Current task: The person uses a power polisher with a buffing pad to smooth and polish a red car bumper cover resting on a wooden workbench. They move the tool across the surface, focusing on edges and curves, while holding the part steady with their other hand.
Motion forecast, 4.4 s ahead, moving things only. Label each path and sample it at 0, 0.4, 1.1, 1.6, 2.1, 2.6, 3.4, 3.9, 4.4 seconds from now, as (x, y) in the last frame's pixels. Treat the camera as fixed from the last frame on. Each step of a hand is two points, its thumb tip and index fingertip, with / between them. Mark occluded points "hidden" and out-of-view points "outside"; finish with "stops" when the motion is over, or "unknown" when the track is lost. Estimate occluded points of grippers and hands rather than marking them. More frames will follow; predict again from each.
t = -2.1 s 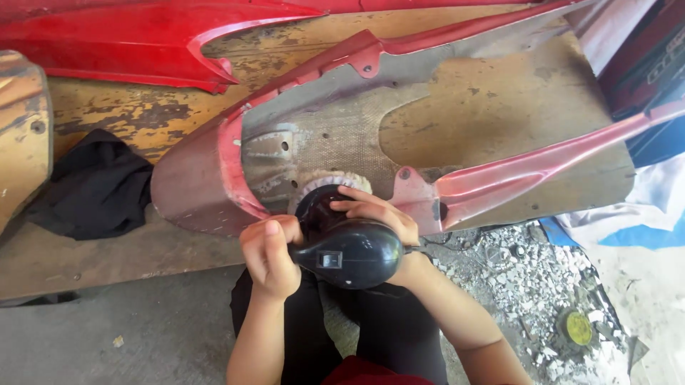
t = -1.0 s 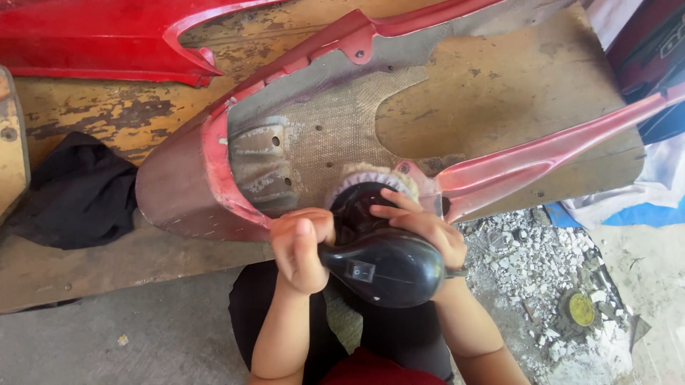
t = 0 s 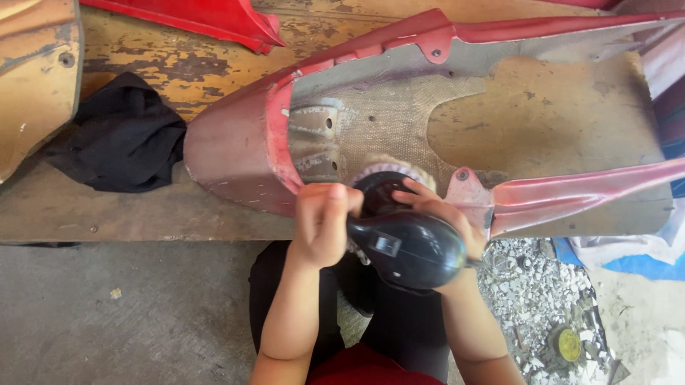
black power polisher with buffing pad: (400, 235) (351, 215) (379, 230) (367, 225) (364, 222) (373, 226) (391, 241) (407, 251) (433, 239)
left hand: (337, 183)/(340, 216) (273, 174)/(296, 209) (305, 186)/(319, 218) (299, 179)/(309, 215) (287, 178)/(306, 213) (300, 184)/(315, 217) (334, 199)/(330, 227) (349, 206)/(342, 237) (382, 186)/(369, 214)
right hand: (395, 240)/(418, 212) (349, 217)/(370, 184) (367, 241)/(389, 205) (350, 245)/(380, 198) (357, 231)/(379, 194) (381, 228)/(397, 196) (395, 234)/(414, 213) (408, 244)/(430, 225) (427, 239)/(458, 211)

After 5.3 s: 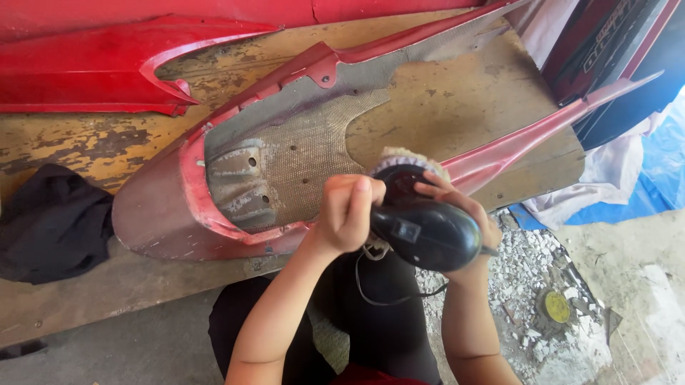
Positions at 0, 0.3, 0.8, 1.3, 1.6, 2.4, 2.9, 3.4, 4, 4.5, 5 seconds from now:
black power polisher with buffing pad: (423, 220) (411, 219) (413, 182) (436, 227) (413, 206) (430, 231) (421, 217) (452, 200) (452, 210) (455, 205) (481, 189)
left hand: (366, 179)/(370, 206) (350, 177)/(359, 204) (352, 152)/(350, 180) (395, 197)/(383, 221) (355, 167)/(356, 197) (379, 192)/(368, 221) (369, 174)/(365, 204) (405, 152)/(396, 185) (407, 166)/(400, 193) (416, 159)/(409, 185) (449, 143)/(437, 169)
right hand: (425, 215)/(441, 197) (399, 227)/(423, 196) (400, 196)/(426, 154) (435, 226)/(454, 203) (397, 211)/(428, 178) (422, 234)/(442, 206) (406, 241)/(433, 194) (439, 222)/(475, 176) (442, 219)/(470, 191) (450, 209)/(478, 188) (467, 204)/(498, 174)

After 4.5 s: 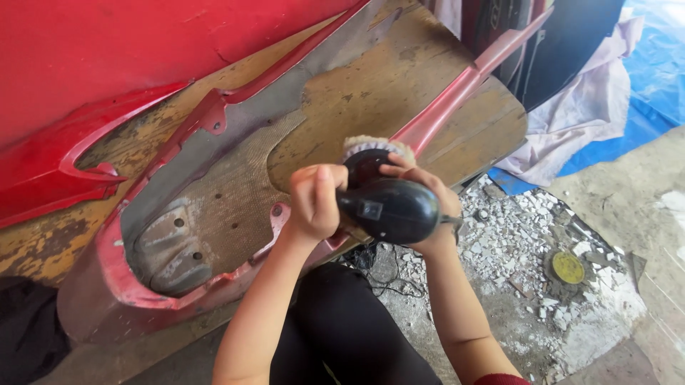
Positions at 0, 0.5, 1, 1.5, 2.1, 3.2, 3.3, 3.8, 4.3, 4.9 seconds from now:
black power polisher with buffing pad: (385, 199) (404, 177) (426, 191) (426, 197) (439, 184) (458, 144) (461, 161) (475, 122) (503, 130) (507, 138)
left hand: (327, 168)/(336, 192) (350, 143)/(356, 169) (388, 160)/(378, 185) (387, 164)/(379, 187) (401, 146)/(390, 173) (410, 90)/(400, 128) (417, 109)/(404, 146) (432, 63)/(420, 104) (473, 73)/(457, 111) (489, 83)/(468, 117)
right hand: (384, 204)/(407, 174) (396, 196)/(419, 156) (432, 184)/(443, 173) (438, 186)/(440, 177) (457, 178)/(457, 166) (464, 132)/(485, 122) (478, 144)/(488, 138) (435, 141)/(489, 97) (451, 146)/(510, 103) (456, 157)/(541, 117)

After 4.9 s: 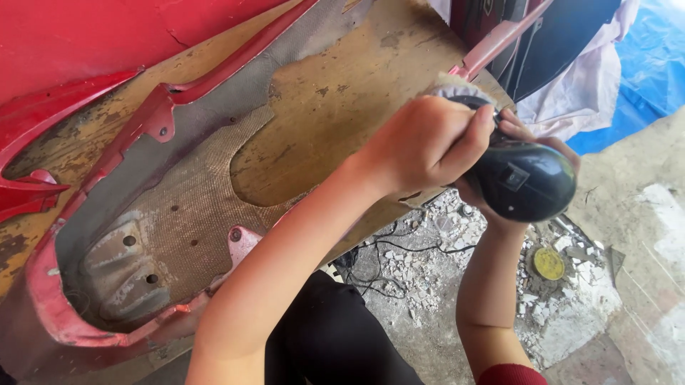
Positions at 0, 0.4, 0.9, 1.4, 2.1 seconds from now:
black power polisher with buffing pad: (508, 168) (503, 142) (509, 99) (514, 95) (534, 109)
left hand: (490, 116)/(465, 146) (467, 92)/(440, 136) (471, 33)/(452, 84) (471, 35)/(452, 83) (502, 50)/(494, 99)
right hand: (451, 179)/(546, 140) (451, 165)/(526, 109) (457, 122)/(546, 69) (460, 121)/(525, 68) (480, 125)/(550, 78)

